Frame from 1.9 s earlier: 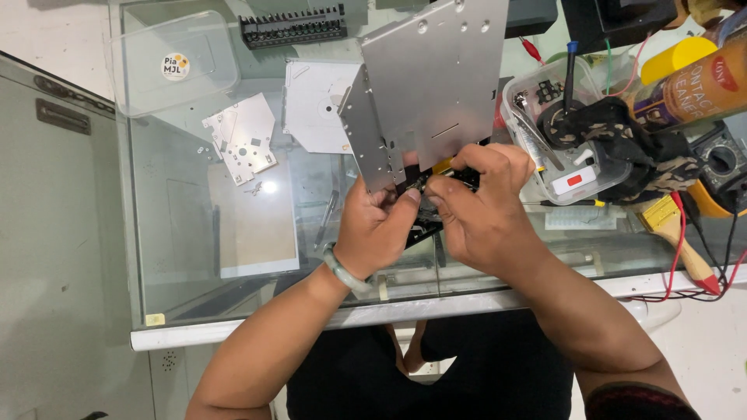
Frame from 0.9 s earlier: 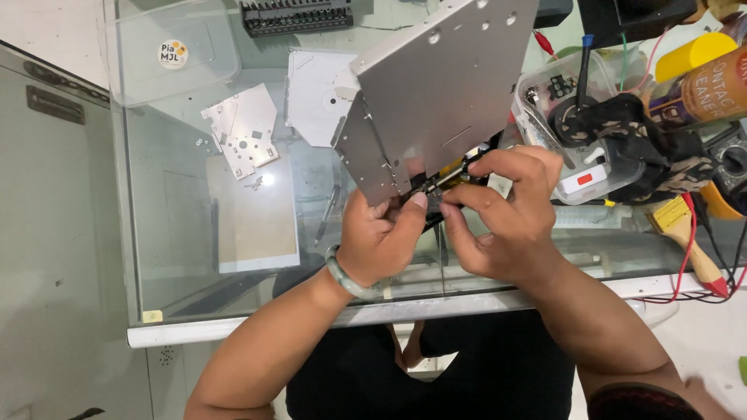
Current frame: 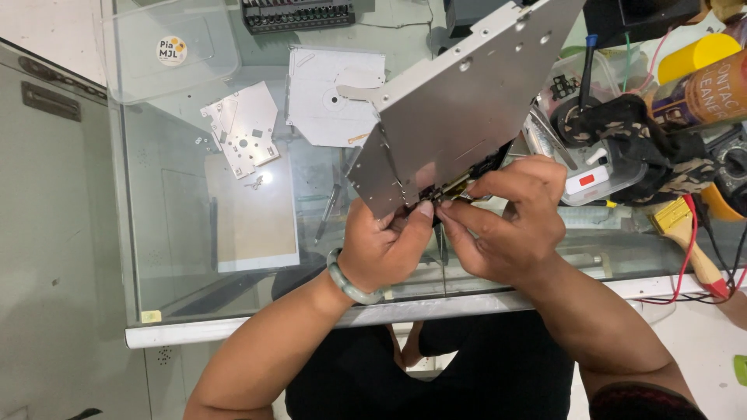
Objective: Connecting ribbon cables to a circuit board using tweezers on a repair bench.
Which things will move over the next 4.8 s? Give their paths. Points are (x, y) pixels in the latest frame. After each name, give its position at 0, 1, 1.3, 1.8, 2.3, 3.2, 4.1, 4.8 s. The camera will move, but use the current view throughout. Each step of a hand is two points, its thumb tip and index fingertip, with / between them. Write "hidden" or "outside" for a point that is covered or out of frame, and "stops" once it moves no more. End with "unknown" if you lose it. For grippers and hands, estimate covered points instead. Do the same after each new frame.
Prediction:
opened slim optical drive with silver cover: (449, 131) (428, 125) (430, 126) (414, 62) hidden outside (360, 56) (369, 56)
left hand: (414, 187)/(419, 145) (418, 181)/(421, 134) (418, 182)/(420, 134) (420, 145)/(404, 65) (407, 57)/outside (340, 75)/(318, 44) (379, 117)/(362, 85) (388, 123)/(374, 88)
right hand: (446, 203)/(446, 214) (445, 194)/(443, 193) (446, 189)/(443, 187) (471, 155)/(466, 156) (531, 125)/(505, 86) (394, 78)/(374, 69) (406, 130)/(386, 117) (408, 126)/(395, 122)

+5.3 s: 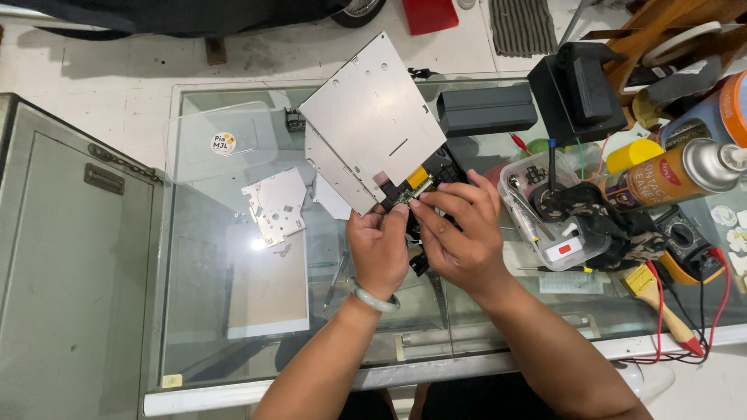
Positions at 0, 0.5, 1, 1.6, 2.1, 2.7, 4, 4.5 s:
opened slim optical drive with silver cover: (388, 155) (383, 153) (387, 152) (410, 157) (430, 166) (437, 176) (437, 179) (323, 132)
left hand: (403, 201)/(390, 175) (399, 202)/(384, 176) (402, 204)/(388, 179) (411, 204)/(407, 183) (420, 216)/(421, 188) (425, 215)/(432, 188) (430, 211)/(435, 190) (337, 181)/(335, 166)
right hand: (420, 209)/(409, 205) (427, 211)/(418, 200) (423, 211)/(415, 210) (446, 206)/(446, 204) (439, 206)/(440, 211) (443, 212)/(440, 212) (451, 219)/(440, 222) (611, 152)/(606, 139)

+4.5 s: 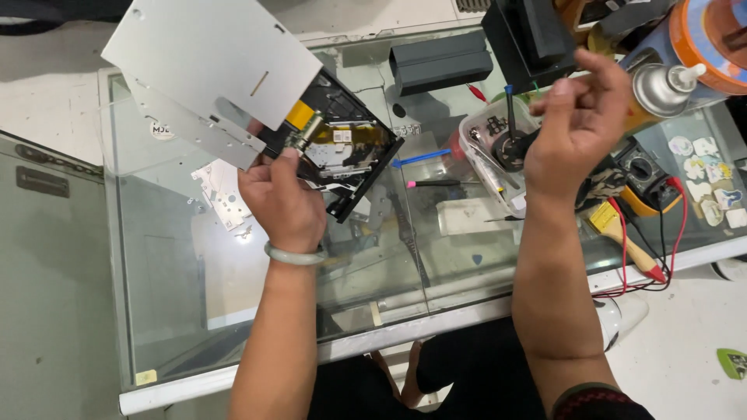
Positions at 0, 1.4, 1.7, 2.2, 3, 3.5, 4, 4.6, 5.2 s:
opened slim optical drive with silver cover: (263, 99) (341, 118) stops
black precision screwdriver with pink cap: (439, 183) (421, 178) (420, 176) (416, 173) (414, 172) (416, 172) (414, 169) stops
left hand: (287, 152)/(283, 136) (344, 168)/(327, 145) (346, 168)/(328, 146) (346, 168)/(331, 148) (345, 166)/(328, 143) (342, 165)/(323, 136) (342, 167)/(321, 135) (341, 162)/(324, 134) (344, 160)/(327, 135)
right hand: (560, 85)/(554, 73) (442, 181)/(432, 174) (441, 176)/(430, 171) (435, 174)/(425, 169) (433, 175)/(421, 170) (433, 172)/(424, 169) (433, 170)/(422, 167) stops

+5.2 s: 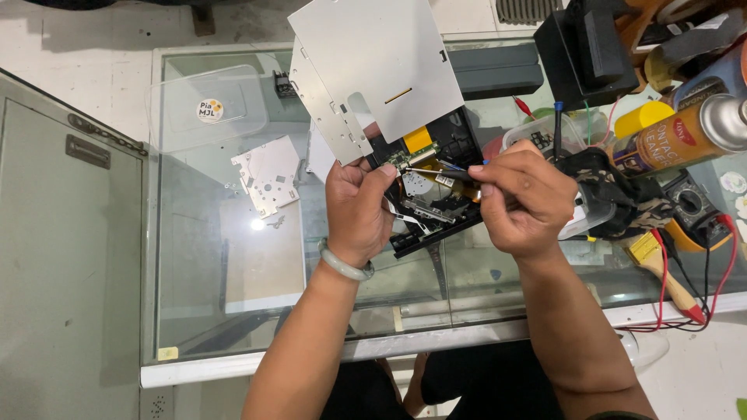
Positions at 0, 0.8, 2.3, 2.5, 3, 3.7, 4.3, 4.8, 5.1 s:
opened slim optical drive with silver cover: (392, 119) (427, 148) (423, 149) (423, 147) (419, 144) (417, 140) (416, 139) stops
black precision screwdriver with pink cap: (455, 174) (466, 170) (462, 171) (461, 170) (458, 167) (459, 168) (461, 169) (535, 206) (529, 208)
left hand: (390, 160)/(376, 133) (403, 182)/(403, 167) (401, 169)/(407, 158) (401, 168)/(405, 154) (401, 163)/(402, 145) (403, 182)/(398, 157) (409, 176)/(403, 152) (411, 177)/(403, 147) (412, 177)/(401, 145)
right hand: (481, 175)/(470, 171) (493, 162)/(478, 165) (484, 160)/(470, 162) (485, 159)/(470, 160) (479, 157)/(465, 157) (480, 158)/(465, 159) (486, 160)/(470, 162) (497, 165)/(500, 179) (480, 161)/(514, 184)

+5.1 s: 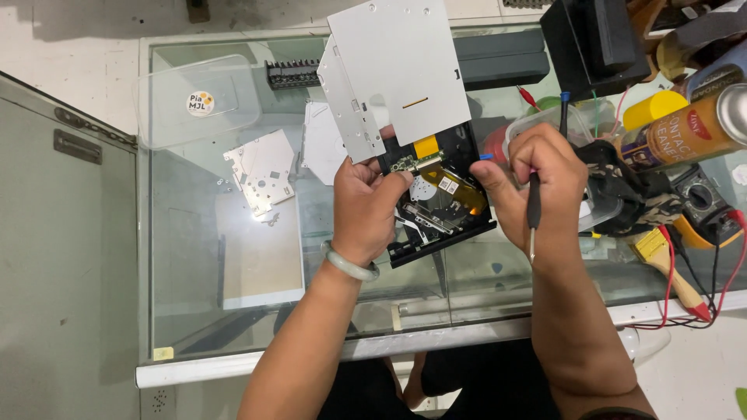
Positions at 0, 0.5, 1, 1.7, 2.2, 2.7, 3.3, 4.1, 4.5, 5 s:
opened slim optical drive with silver cover: (414, 128) (388, 121) (332, 107) (319, 109) (415, 132) (441, 143) (431, 149) (443, 146) (443, 147) (448, 150)
black precision screwdriver with pink cap: (533, 210) (526, 157) (447, 215) (447, 215) hidden hidden hidden hidden hidden hidden
curved metal tweezers: hidden hidden (535, 173) (535, 173) (535, 173) (574, 181) (481, 179) (475, 190) (478, 192) (484, 199)
left hand: (410, 174)/(399, 140) (388, 160)/(371, 127) (338, 141)/(333, 139) (324, 136)/(310, 118) (408, 167)/(399, 143) (443, 176)/(433, 155) (421, 184)/(416, 162) (432, 188)/(425, 149) (433, 190)/(432, 168) (437, 194)/(431, 170)
right hand: (482, 159)/(518, 182) (537, 158)/(545, 151) (584, 117)/(582, 101) (571, 197)/(572, 185) (554, 154)/(567, 148) (572, 191)/(581, 180) (486, 179)/(485, 176) (478, 191)/(481, 183) (475, 192)/(480, 184) (478, 195)/(485, 193)

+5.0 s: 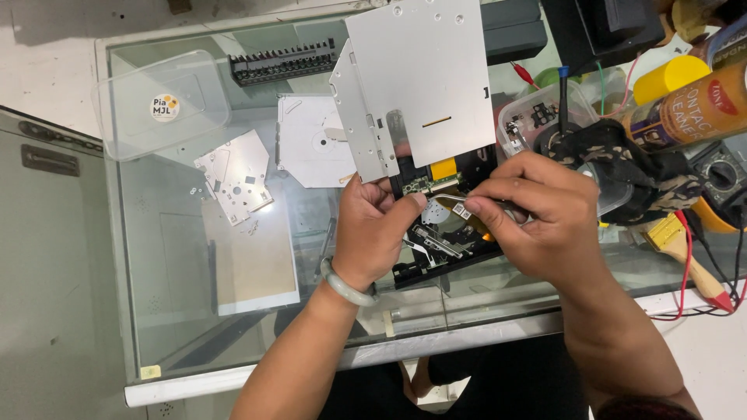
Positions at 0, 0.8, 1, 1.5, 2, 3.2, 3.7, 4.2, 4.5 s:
opened slim optical drive with silver cover: (432, 145) (446, 145) (447, 146) (444, 145) (447, 143) (448, 142) stops
curved metal tweezers: (472, 202) (479, 209) stops
left hand: (422, 194)/(414, 168) (433, 204)/(423, 158) (434, 204)/(423, 162) (433, 205)/(424, 166) (433, 205)/(429, 166) (433, 210)/(426, 170) (432, 206)/(425, 166) (433, 204)/(428, 174) (433, 201)/(426, 167)
right hand: (464, 196)/(472, 194) (475, 203)/(484, 206) (477, 204)/(484, 208) (479, 203)/(486, 210) (482, 204)/(486, 210) (483, 207)/(487, 212) (482, 205)/(484, 214) stops

